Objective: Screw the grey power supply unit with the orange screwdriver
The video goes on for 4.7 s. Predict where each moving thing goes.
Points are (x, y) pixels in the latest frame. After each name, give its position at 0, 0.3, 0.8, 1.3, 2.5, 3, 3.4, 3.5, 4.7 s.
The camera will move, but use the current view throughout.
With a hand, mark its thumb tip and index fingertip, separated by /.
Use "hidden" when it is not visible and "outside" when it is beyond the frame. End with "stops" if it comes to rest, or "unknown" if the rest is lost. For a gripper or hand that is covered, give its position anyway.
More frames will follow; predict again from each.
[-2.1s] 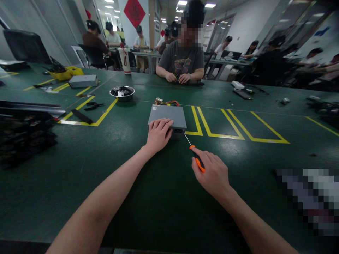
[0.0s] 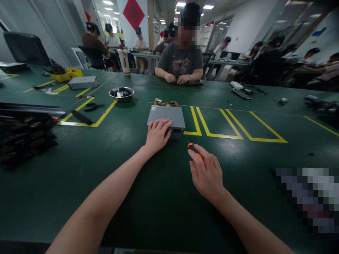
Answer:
orange and black screwdriver: (192, 149) (191, 147) (193, 147) (192, 148) (193, 148) (192, 149) (183, 148) (182, 149) (178, 148)
right hand: (193, 162)/(189, 150) (196, 162)/(188, 155) (197, 160)/(193, 151) (197, 161)/(191, 151) (197, 161)/(192, 152) (192, 161)/(191, 151) (185, 163)/(181, 154) (184, 163)/(181, 154) (176, 165)/(177, 153)

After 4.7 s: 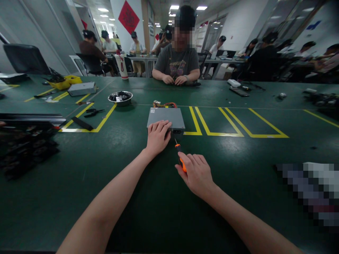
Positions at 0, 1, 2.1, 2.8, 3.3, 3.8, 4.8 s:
right hand: (178, 166)/(178, 154) (178, 163)/(173, 159) (178, 164)/(178, 160) (183, 162)/(179, 158) (180, 163)/(178, 162) (179, 164)/(178, 160) (180, 161)/(179, 154)

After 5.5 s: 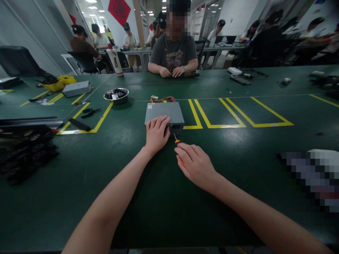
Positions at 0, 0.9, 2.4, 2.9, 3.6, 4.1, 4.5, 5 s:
orange and black screwdriver: (178, 144) (179, 147) (190, 147) stops
right hand: (179, 158)/(175, 150) (182, 158)/(178, 157) (192, 159)/(187, 155) (190, 156)/(191, 153) (191, 158)/(188, 149) (192, 154)/(193, 145) (190, 158)/(187, 154) (194, 156)/(188, 152)

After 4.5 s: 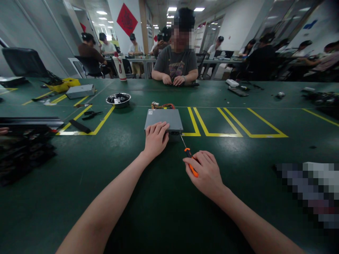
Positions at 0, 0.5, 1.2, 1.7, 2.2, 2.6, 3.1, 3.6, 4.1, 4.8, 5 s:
orange and black screwdriver: (189, 153) (189, 153) (191, 152) (192, 152) (191, 152) (188, 151) (183, 153) (181, 150) (176, 152) stops
right hand: (187, 165)/(185, 161) (191, 163)/(186, 159) (189, 161)/(192, 152) (190, 160)/(194, 151) (191, 159)/(192, 152) (190, 161)/(185, 155) (187, 162)/(182, 154) (183, 159)/(180, 152) (179, 165)/(174, 160) (177, 166)/(176, 159) (180, 166)/(174, 158)

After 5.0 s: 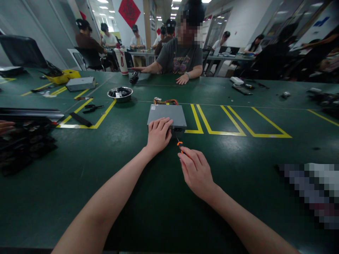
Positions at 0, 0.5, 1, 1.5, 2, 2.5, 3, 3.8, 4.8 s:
right hand: (184, 162)/(177, 155) (182, 164)/(175, 156) (179, 164)/(178, 156) (182, 157)/(183, 148) (187, 157)/(180, 153) (186, 156)/(181, 153) (185, 155)/(181, 151) (185, 156)/(179, 153) (184, 155)/(180, 149)

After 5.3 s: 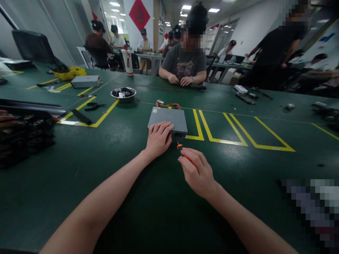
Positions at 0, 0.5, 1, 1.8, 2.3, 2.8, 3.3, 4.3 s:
orange and black screwdriver: (181, 149) (182, 149) (180, 150) (192, 155) stops
right hand: (183, 163)/(177, 160) (185, 162)/(179, 159) (181, 166)/(177, 169) (193, 170)/(188, 165) (195, 167)/(191, 167) (194, 167)/(189, 166) (194, 167)/(190, 167) (191, 167)/(189, 168)

